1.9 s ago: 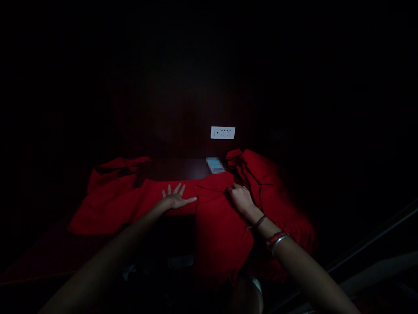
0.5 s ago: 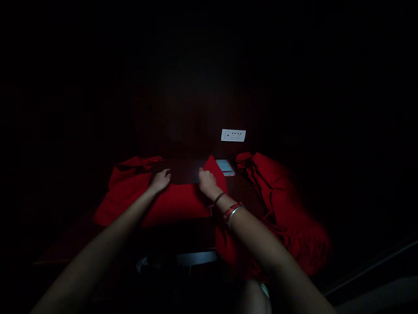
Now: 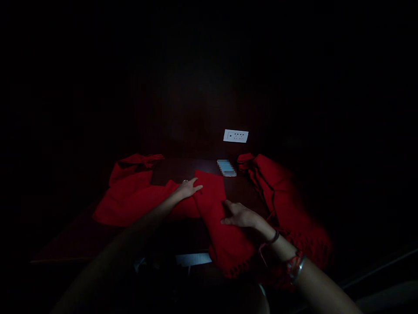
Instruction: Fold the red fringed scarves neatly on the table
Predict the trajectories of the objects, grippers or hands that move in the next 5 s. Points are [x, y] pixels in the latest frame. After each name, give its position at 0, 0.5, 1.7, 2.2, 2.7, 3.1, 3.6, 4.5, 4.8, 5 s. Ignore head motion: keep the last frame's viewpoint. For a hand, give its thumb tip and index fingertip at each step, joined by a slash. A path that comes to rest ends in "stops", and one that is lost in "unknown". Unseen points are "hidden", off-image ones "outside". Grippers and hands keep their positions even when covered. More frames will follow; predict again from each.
left hand: [197, 185]/[196, 179] [199, 182]/[198, 177] [198, 197]/[198, 193] [189, 196]/[185, 190] [201, 205]/[200, 197] [189, 204]/[187, 191] [203, 204]/[200, 194] [210, 199]/[203, 184] [208, 190]/[203, 179] [211, 194]/[206, 181]
right hand: [223, 219]/[221, 202] [207, 248]/[201, 256] [222, 183]/[223, 176] [212, 174]/[215, 170] [220, 191]/[223, 183] [218, 216]/[214, 215] [224, 212]/[226, 199] [241, 204]/[231, 198] [236, 204]/[232, 198] [234, 199]/[234, 192]

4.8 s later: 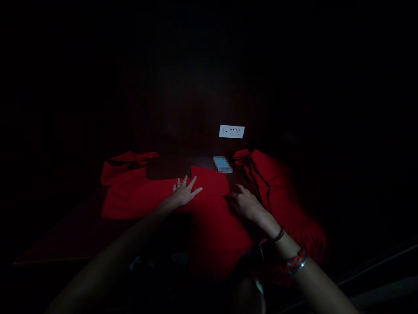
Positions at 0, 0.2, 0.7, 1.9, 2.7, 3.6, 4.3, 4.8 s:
left hand: [202, 187]/[197, 175] [205, 191]/[201, 178] [203, 193]/[198, 177] [198, 197]/[183, 185] [202, 191]/[200, 179] [200, 191]/[199, 181] [202, 195]/[203, 187] [202, 193]/[204, 186]
right hand: [230, 200]/[227, 195] [229, 196]/[229, 188] [230, 191]/[225, 180] [203, 159]/[203, 160] [211, 194]/[210, 184] [229, 199]/[225, 193] [233, 208]/[223, 198] [216, 204]/[214, 192]

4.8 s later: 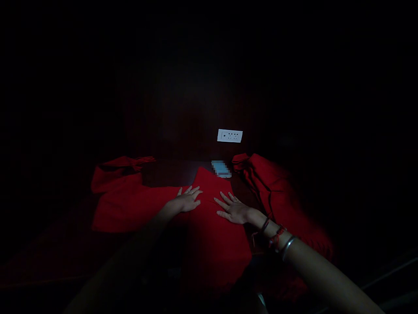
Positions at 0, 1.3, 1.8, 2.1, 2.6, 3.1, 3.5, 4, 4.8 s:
red fringed scarf: [206, 207] [198, 205] [188, 208] [187, 209] [190, 209] [206, 208] [220, 205] [213, 203] [186, 202]
left hand: [201, 199]/[203, 192] [176, 179]/[172, 167] [129, 189]/[128, 182] [137, 175]/[137, 170] [144, 149]/[141, 137] [172, 159]/[173, 154] [189, 177]/[193, 173] [191, 187]/[194, 181] [164, 186]/[162, 177]
right hand: [216, 211]/[214, 199] [209, 189]/[216, 177] [176, 197]/[178, 188] [173, 190]/[180, 180] [194, 172]/[197, 166] [235, 169]/[233, 164] [285, 160]/[287, 154] [217, 190]/[218, 178] [191, 201]/[190, 195]

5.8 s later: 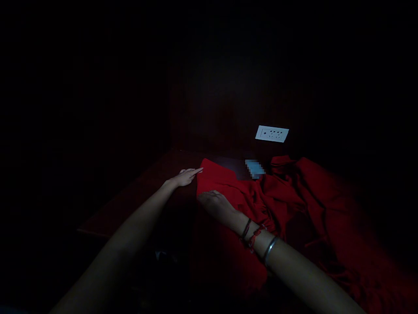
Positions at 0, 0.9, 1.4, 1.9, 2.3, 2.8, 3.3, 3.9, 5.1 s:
red fringed scarf: [225, 196] [221, 200] [221, 199] [225, 200] [226, 206] [229, 203] [227, 197] [230, 201] [227, 199]
left hand: [195, 175]/[203, 169] [205, 181]/[202, 182] [205, 177]/[206, 173] [205, 209]/[217, 204] [212, 193]/[216, 189] [223, 194]/[219, 178] [224, 192]/[213, 177] [224, 196]/[216, 176] [223, 200]/[214, 181]
right hand: [204, 204]/[198, 202] [243, 196]/[245, 184] [256, 188]/[253, 178] [259, 212]/[254, 211] [241, 211]/[238, 198] [244, 197]/[243, 186] [238, 198]/[236, 184] [242, 191]/[243, 180] [236, 195]/[237, 184]

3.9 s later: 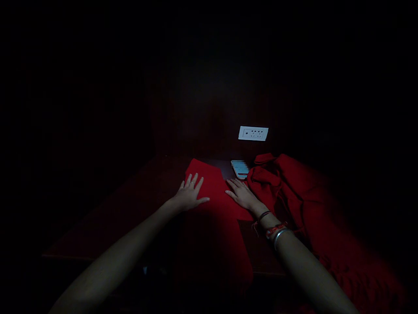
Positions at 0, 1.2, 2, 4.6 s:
red fringed scarf: [216, 203] [212, 201] [209, 205] [298, 206]
left hand: [208, 199]/[200, 179] [207, 202]/[199, 184] [204, 211]/[198, 186] unknown
right hand: [227, 192]/[228, 180] [221, 197]/[222, 185] [211, 188]/[219, 181] [316, 169]/[317, 170]

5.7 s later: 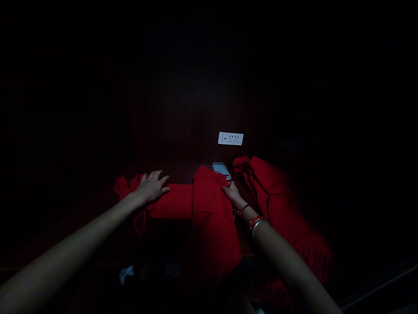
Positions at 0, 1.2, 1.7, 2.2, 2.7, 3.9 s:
left hand: [168, 189]/[168, 177] [195, 181]/[197, 182] [194, 181]/[196, 172] [202, 194]/[201, 186] [203, 200]/[201, 187] [190, 214]/[205, 212]
right hand: [223, 185]/[226, 181] [213, 185]/[213, 184] [215, 185]/[214, 182] [208, 194]/[213, 186] [220, 203]/[227, 191] [229, 215]/[218, 208]

